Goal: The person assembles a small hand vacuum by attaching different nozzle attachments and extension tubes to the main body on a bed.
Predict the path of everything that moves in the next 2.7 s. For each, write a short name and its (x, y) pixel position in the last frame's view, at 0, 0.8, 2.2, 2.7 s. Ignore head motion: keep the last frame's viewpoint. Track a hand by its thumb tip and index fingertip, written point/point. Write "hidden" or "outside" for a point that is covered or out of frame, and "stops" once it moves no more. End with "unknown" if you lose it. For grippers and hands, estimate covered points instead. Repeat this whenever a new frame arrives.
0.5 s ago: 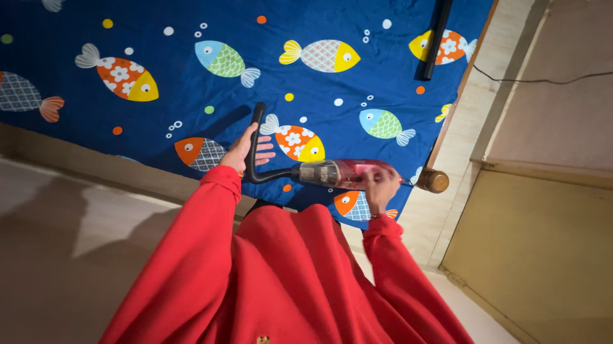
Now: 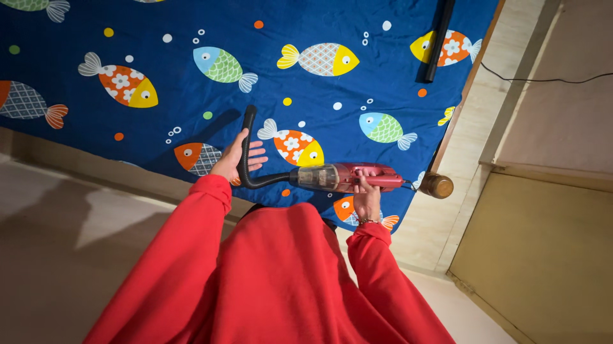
red hand vacuum with black hose: (340, 178) (360, 175) (366, 173) (351, 183)
right hand: (364, 179)/(372, 171) (373, 179)/(391, 169) (384, 177)/(412, 151) (367, 185)/(394, 164)

